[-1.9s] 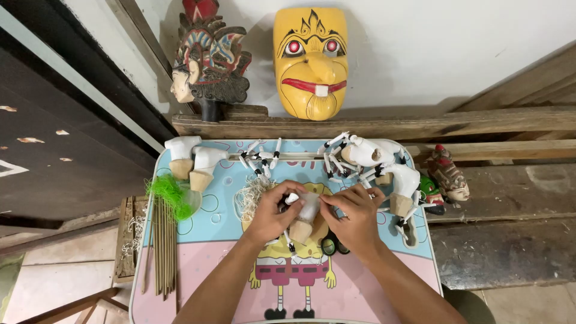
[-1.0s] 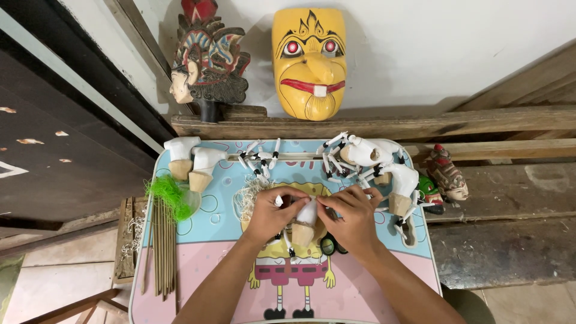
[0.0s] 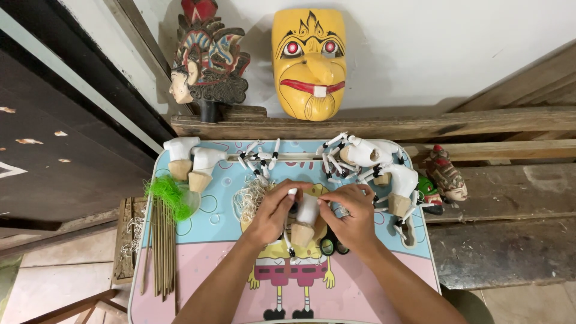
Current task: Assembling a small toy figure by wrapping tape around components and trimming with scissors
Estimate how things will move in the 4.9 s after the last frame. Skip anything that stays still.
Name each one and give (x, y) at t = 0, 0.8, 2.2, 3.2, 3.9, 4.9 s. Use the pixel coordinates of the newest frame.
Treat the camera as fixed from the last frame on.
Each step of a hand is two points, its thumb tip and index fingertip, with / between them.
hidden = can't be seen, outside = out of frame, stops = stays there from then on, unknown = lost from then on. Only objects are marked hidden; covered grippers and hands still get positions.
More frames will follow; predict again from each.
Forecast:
left hand: (290, 193)/(310, 184) (311, 200)/(310, 187) (304, 204)/(307, 191) (311, 206)/(309, 191) stops

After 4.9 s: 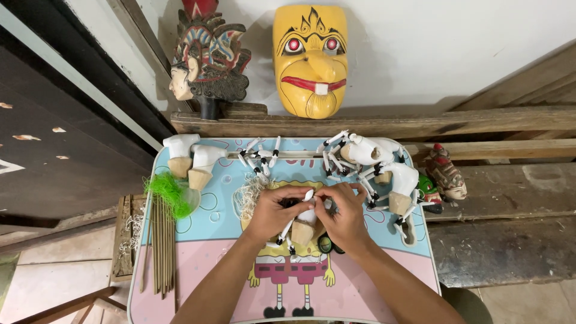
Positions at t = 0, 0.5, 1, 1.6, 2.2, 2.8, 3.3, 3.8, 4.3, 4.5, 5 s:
left hand: (314, 208)/(312, 190) (314, 207)/(313, 188) (311, 199)/(311, 186) (313, 206)/(313, 192) (311, 200)/(312, 196) (295, 184)/(300, 186) (295, 191)/(297, 191) (307, 202)/(301, 207) (306, 196)/(300, 210) (303, 192)/(298, 207) (306, 204)/(296, 204)
right hand: (317, 197)/(317, 196) (316, 197)/(315, 195) (318, 196)/(316, 192) (313, 205)/(313, 188) (312, 207)/(314, 193) (312, 205)/(314, 191) (317, 205)/(317, 192) (311, 211)/(312, 198) (310, 210)/(314, 202) (311, 209)/(319, 196) (307, 213)/(311, 205)

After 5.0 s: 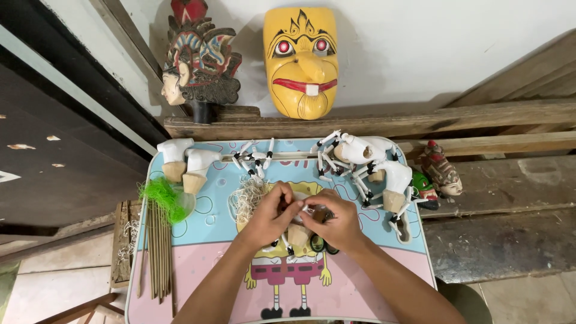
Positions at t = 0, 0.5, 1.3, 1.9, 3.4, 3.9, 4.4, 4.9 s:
jointed white and black puppet arm with string: (301, 211) (302, 210) (305, 214) (305, 215) (306, 199) (304, 200) (300, 202) (301, 196)
left hand: (300, 205)/(290, 204) (296, 208)/(291, 214) (302, 215)/(280, 227) (301, 217)/(274, 228) (279, 192)/(283, 184) (306, 219)/(307, 186) (299, 207)/(298, 201) (291, 197)/(294, 192)
right hand: (300, 213)/(303, 205) (300, 214)/(302, 206) (300, 216)/(306, 211) (297, 217)/(305, 210) (321, 197)/(326, 186) (309, 203)/(312, 193) (308, 205)/(310, 196) (320, 197)/(323, 189)

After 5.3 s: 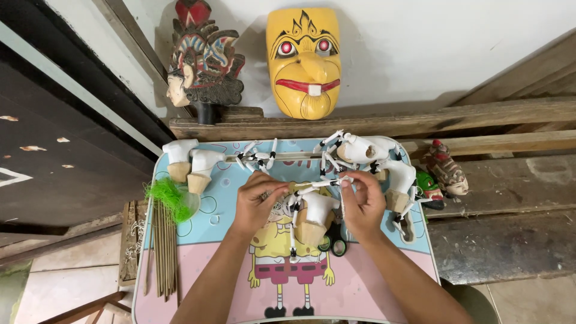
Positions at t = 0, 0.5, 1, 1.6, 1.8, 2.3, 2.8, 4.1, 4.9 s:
jointed white and black puppet arm with string: (319, 184) (328, 198) (358, 211) (346, 239) stops
left hand: (289, 190)/(288, 185) (278, 183)/(278, 183) (284, 189)/(282, 188) (298, 200)/(297, 198) (300, 201)/(299, 199) (295, 198)/(294, 197) (297, 197)/(294, 196) (296, 198)/(297, 191) (317, 256)/(318, 192)
right hand: (346, 182)/(348, 174) (346, 184)/(356, 171) (363, 181)/(367, 175) (321, 201)/(319, 184) (312, 203)/(309, 201) (325, 196)/(326, 197) (321, 202)/(319, 180) (317, 194)/(316, 193) (332, 189)/(327, 188)

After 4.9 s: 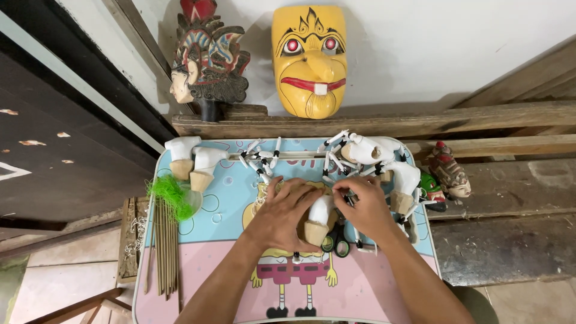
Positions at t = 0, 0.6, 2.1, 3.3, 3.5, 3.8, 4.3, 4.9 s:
white wooden puppet torso: (320, 218) (314, 205) stops
left hand: (321, 257)/(323, 192) (320, 234)/(312, 182) (321, 236)/(315, 184) (320, 233)/(314, 182) stops
right hand: (336, 190)/(332, 188) (341, 187)/(341, 188) (340, 192)/(339, 194) (341, 189)/(339, 183) (335, 197)/(341, 174) (342, 188)/(340, 185) stops

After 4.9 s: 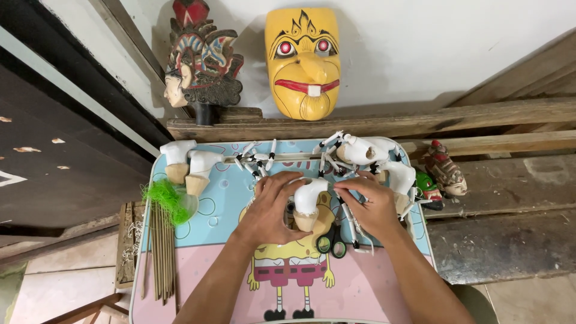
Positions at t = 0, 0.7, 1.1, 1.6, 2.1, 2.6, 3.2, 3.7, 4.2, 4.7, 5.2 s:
jointed white and black puppet arm with string: (352, 229) (352, 229) (352, 229) (352, 229) (352, 229) (352, 229) (352, 229) (352, 229) (348, 224) (344, 219) (340, 215)
left hand: (315, 232)/(306, 181) (315, 232)/(308, 182) (315, 231)/(305, 180) (312, 230)/(311, 183) (313, 226)/(314, 187) (304, 220)/(315, 195) (305, 217)/(308, 195) (296, 211)/(301, 202) (296, 212)/(297, 203) (293, 216)/(294, 212) (277, 208)/(285, 207)
right hand: (338, 188)/(334, 183) (336, 189)/(332, 186) (335, 189)/(333, 184) (335, 189)/(331, 186) (334, 198)/(336, 182) (329, 208)/(331, 184) (327, 209)/(328, 194) (317, 215)/(318, 205) (315, 218)/(316, 209) (315, 218)/(314, 209) (319, 210)/(319, 195)

